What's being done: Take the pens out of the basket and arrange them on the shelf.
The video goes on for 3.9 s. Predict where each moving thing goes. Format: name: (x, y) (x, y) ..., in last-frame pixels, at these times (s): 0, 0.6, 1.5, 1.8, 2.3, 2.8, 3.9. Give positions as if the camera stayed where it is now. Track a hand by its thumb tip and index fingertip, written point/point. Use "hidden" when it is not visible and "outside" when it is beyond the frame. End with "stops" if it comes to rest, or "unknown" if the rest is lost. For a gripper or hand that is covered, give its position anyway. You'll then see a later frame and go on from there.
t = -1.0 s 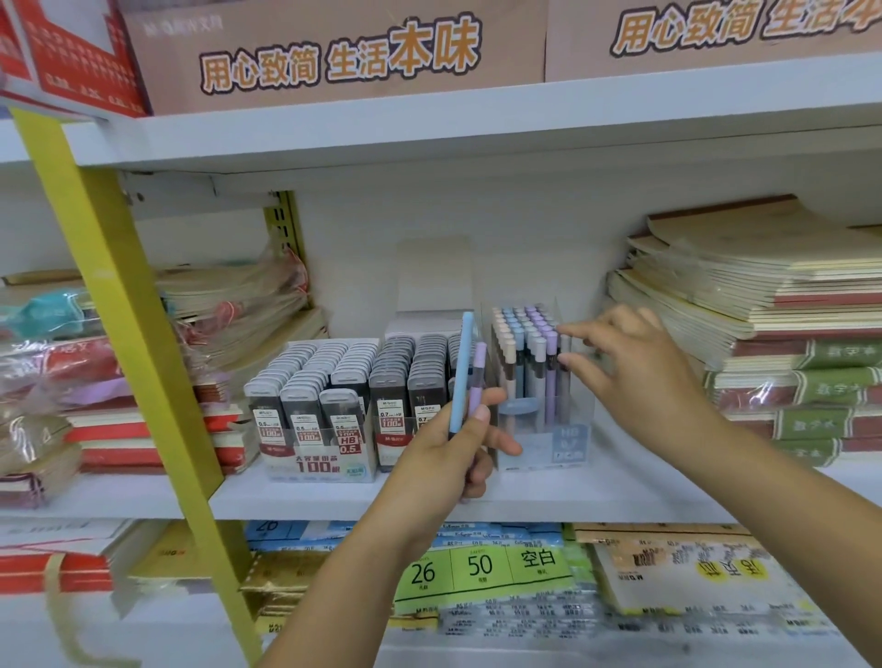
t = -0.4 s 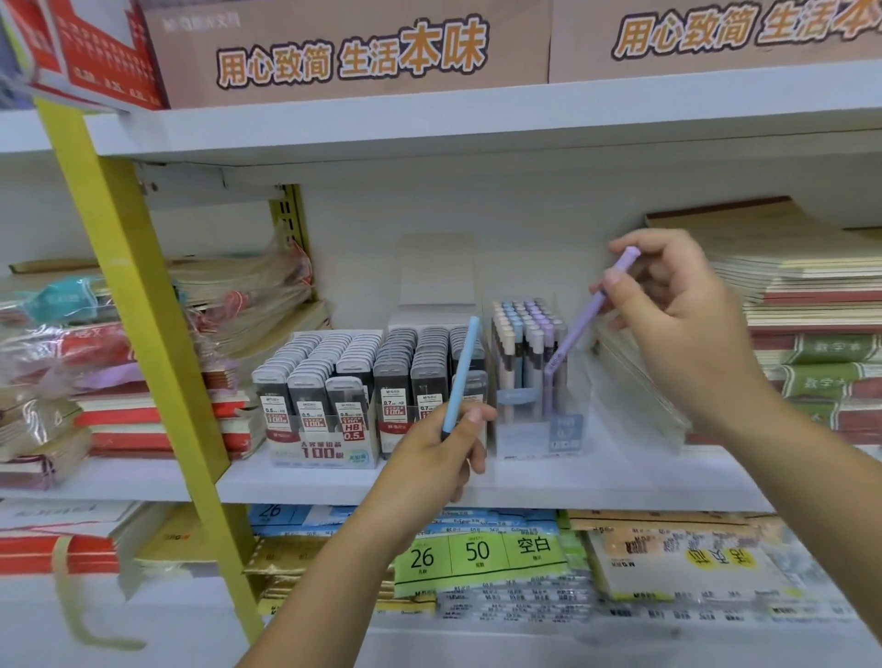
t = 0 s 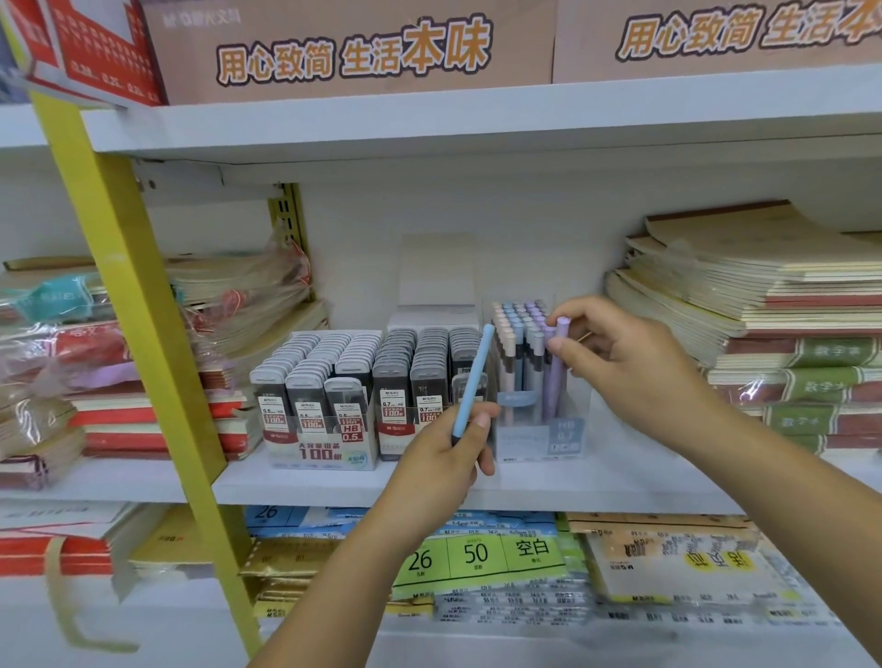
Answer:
light blue pencil lead tube: (473, 380) (487, 382) (491, 391) (563, 302) (517, 366) (520, 375) hidden
purple pencil lead tube: (557, 368) (552, 383) (551, 385) (551, 385) (551, 385) (551, 385) hidden
left hand: (483, 410)/(506, 409) (492, 411)/(516, 409) (475, 391)/(484, 376) (464, 378)/(455, 327) (455, 387)/(458, 359) (457, 363)/(451, 341) (338, 387)/(344, 351)
right hand: (550, 341)/(544, 326) (550, 345)/(553, 319) (506, 401)/(493, 380) (555, 326)/(569, 224) (518, 343)/(512, 313) (520, 344)/(518, 324) (449, 379)/(442, 360)

